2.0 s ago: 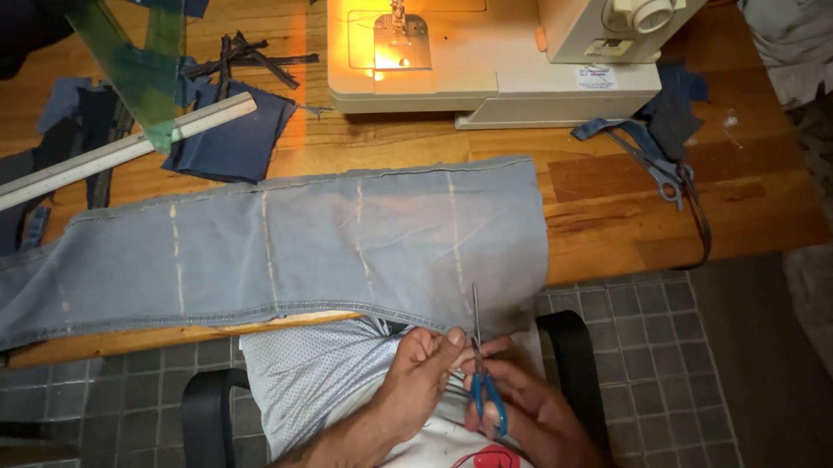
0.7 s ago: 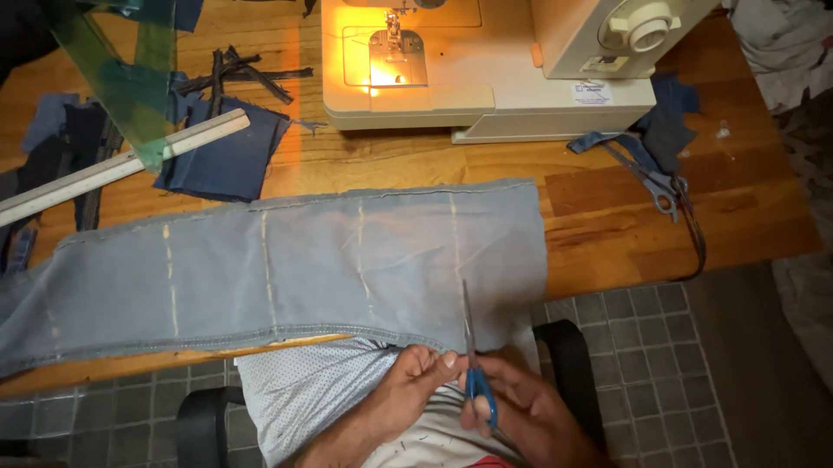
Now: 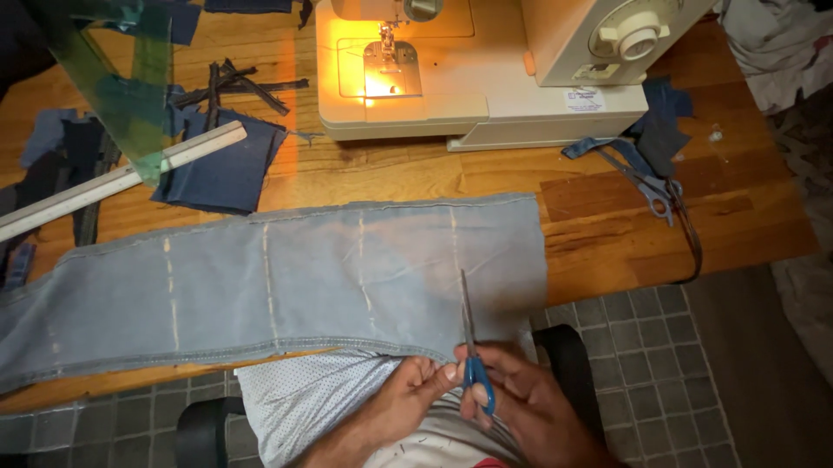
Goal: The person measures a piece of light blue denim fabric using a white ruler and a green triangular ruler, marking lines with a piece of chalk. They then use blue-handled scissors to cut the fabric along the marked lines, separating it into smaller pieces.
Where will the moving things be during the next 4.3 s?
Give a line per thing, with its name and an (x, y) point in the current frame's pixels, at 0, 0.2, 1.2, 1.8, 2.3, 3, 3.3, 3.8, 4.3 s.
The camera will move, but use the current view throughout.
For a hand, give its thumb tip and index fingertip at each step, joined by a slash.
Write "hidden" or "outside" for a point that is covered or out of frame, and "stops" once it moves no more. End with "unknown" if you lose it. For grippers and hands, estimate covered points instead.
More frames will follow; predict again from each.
blue-handled scissors: (472, 358) (472, 343) (481, 308) (490, 285) (494, 262) (489, 234) (495, 216) (543, 219) (555, 303)
long chalk-marked light blue denim: (280, 282) (282, 282) (285, 290) (290, 291) (294, 293) (295, 293) (292, 293) (212, 300) (212, 300)
left hand: (462, 368)/(460, 400) (460, 369)/(463, 403) (452, 384)/(421, 398) (454, 387)/(425, 399) (452, 391)/(430, 405) (450, 384)/(420, 395) (450, 389)/(427, 402) (423, 411)/(395, 401) (502, 216)/(494, 215)
right hand: (474, 387)/(455, 356) (476, 368)/(455, 345) (489, 328)/(462, 310) (496, 307)/(471, 285) (499, 285)/(474, 270) (489, 254)/(469, 238) (489, 242)/(475, 223) (536, 245)/(528, 218) (530, 344)/(531, 293)

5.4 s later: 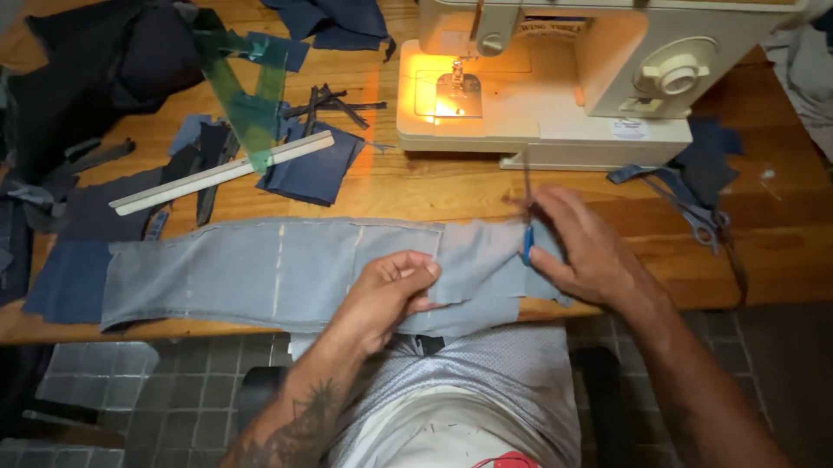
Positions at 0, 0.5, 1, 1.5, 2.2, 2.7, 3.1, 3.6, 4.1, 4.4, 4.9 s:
blue-handled scissors: (528, 227) (482, 398) (465, 403) (554, 267) (552, 254) (553, 256) (553, 254) (543, 251) (541, 252) (539, 250) (543, 245)
notched light blue denim piece: (488, 263) (504, 271) (486, 267) (493, 276) (472, 275) (463, 275) (460, 274) (470, 279) (460, 274) (457, 274) (478, 223)
left hand: (434, 264)/(437, 266) (438, 304)/(438, 274) (422, 312)/(412, 248) (454, 307)/(431, 271) (416, 281)/(397, 269) (389, 267)/(384, 269) (399, 298)/(397, 254) (405, 305)/(396, 255) (395, 317)/(399, 302) (396, 290)/(398, 257) (414, 194)/(437, 163)
right hand: (530, 253)/(535, 196) (493, 428)/(470, 403) (484, 440)/(458, 408) (556, 302)/(562, 274) (555, 286)/(559, 256) (556, 287)/(559, 259) (556, 286)/(558, 255) (554, 290)/(555, 251) (552, 294)/(555, 252) (552, 291)/(555, 250) (544, 258)/(548, 223)

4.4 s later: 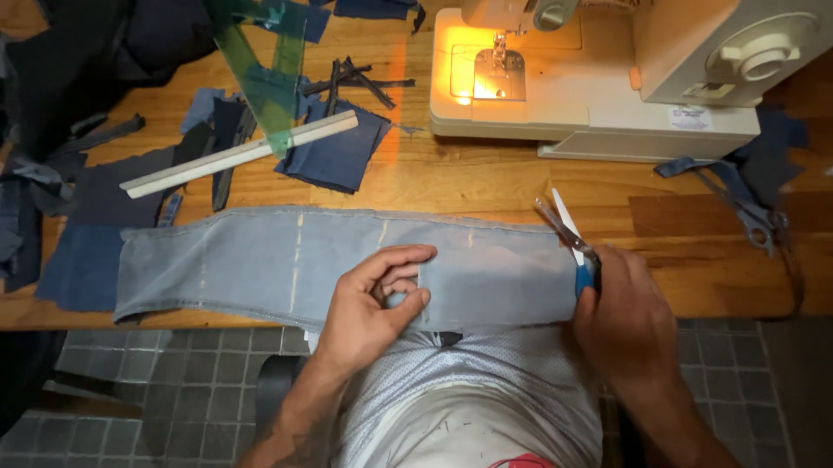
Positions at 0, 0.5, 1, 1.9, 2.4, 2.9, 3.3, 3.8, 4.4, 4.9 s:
blue-handled scissors: (578, 250) (583, 245) (590, 264) (525, 220) (489, 275) (406, 356) (473, 296) (527, 248) (513, 362) (465, 404)
long chalk-marked light blue denim: (312, 265) (312, 265) (310, 256) (323, 266) (287, 233) (387, 213) (593, 233) (488, 257) (518, 236) (513, 247)
notched light blue denim piece: (498, 279) (523, 225) (530, 211) (661, 212) stops
left hand: (427, 291)/(430, 256) (449, 188)/(477, 154) (448, 229)/(451, 218) (172, 243)/(99, 265) (105, 100)/(99, 27) (409, 14)/outside (545, 185)/(598, 165) (395, 241)/(377, 243) (448, 312)/(435, 286) (432, 343)/(440, 348)
right hand: (590, 294)/(596, 250) (583, 259)/(590, 221) (586, 277)/(593, 237) (549, 251)/(528, 224) (506, 283)/(481, 262) (435, 360)/(405, 350) (495, 292)/(493, 276) (531, 271)/(530, 244) (529, 398)/(499, 372) (480, 435)/(453, 415)

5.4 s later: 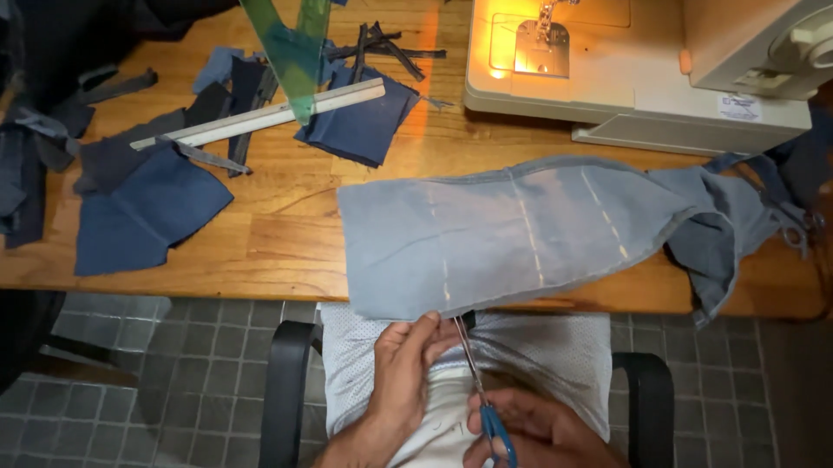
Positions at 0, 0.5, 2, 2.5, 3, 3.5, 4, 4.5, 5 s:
blue-handled scissors: (484, 400) (479, 401) (467, 357) (462, 343) (461, 325) (447, 301) (441, 274) (439, 263) (441, 285)
long chalk-marked light blue denim: (531, 231) (527, 235) (524, 238) (523, 241) (523, 246) (522, 250) (526, 247) (525, 243) (517, 233)
left hand: (435, 316)/(433, 336) (443, 318)/(435, 333) (450, 329)/(467, 349) (448, 339)/(455, 353) (445, 342)/(452, 350) (446, 349)/(422, 369) (446, 354)/(412, 373) (441, 350)/(446, 343) (389, 256)/(368, 232)
right hand: (501, 433)/(470, 406) (493, 441)/(465, 409) (473, 387)/(451, 370) (468, 375)/(449, 363) (467, 357)/(446, 336) (464, 344)/(439, 320) (449, 300)/(430, 287) (439, 287)/(426, 272) (452, 319)/(433, 288)

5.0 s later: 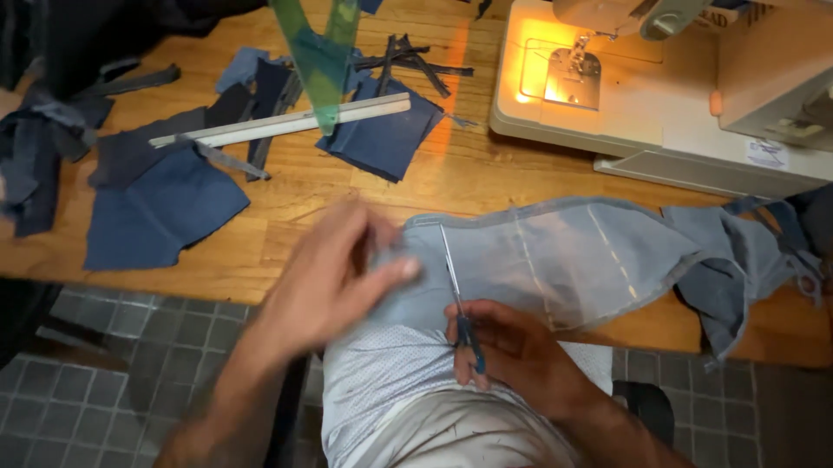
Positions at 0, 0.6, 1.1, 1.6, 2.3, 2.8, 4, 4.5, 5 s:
blue-handled scissors: (461, 312) (465, 290) (467, 275) (474, 263) (474, 248) (487, 244) (581, 296) (506, 411) (517, 434)
long chalk-marked light blue denim: (541, 266) (542, 263) (551, 259) (564, 261) (566, 258) (575, 258) (539, 259) (539, 268) (536, 267)
light blue denim piece with seam: hidden hidden hidden hidden hidden (414, 283) (320, 209) stops
left hand: (416, 284)/(394, 256) (453, 252)/(433, 254) (456, 250)/(441, 258) (463, 241)/(455, 238) (472, 231)/(465, 225) (469, 228)/(467, 219) (413, 328)/(421, 311) (395, 339)/(388, 324) (474, 335)/(487, 328)
right hand: (471, 348)/(451, 313) (472, 303)/(447, 303) (469, 310)/(450, 282) (482, 307)/(454, 271) (483, 289)/(457, 247) (492, 291)/(478, 249) (591, 315)/(581, 296) (522, 445)/(489, 415) outside/(499, 438)

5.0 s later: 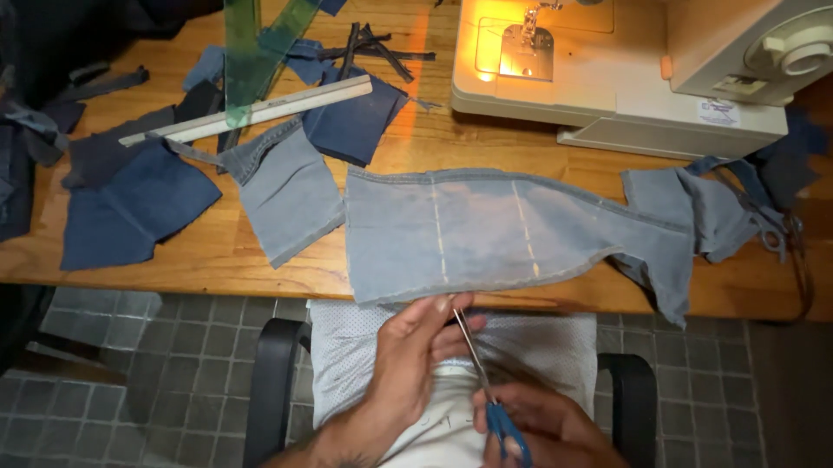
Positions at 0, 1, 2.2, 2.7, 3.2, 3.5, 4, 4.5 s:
blue-handled scissors: (489, 395) (481, 396) (465, 361) (462, 361) (461, 364) (463, 361) (463, 350) (458, 343)
long chalk-marked light blue denim: (501, 234) (500, 240) (493, 243) (492, 245) (493, 245) (495, 247) (491, 251) (488, 261)
left hand: (443, 303)/(458, 297) (448, 304)/(446, 321) (449, 312)/(477, 359) (445, 315)/(449, 369) (444, 317)/(453, 357) (450, 325)/(468, 359) (453, 332)/(454, 374) (447, 335)/(447, 364)
right hand: (510, 437)/(475, 402) (496, 437)/(468, 408) (466, 395)/(447, 380) (465, 398)/(448, 385) (465, 404)/(450, 377) (467, 396)/(448, 376) (470, 388)/(451, 361) (469, 375)/(444, 348)

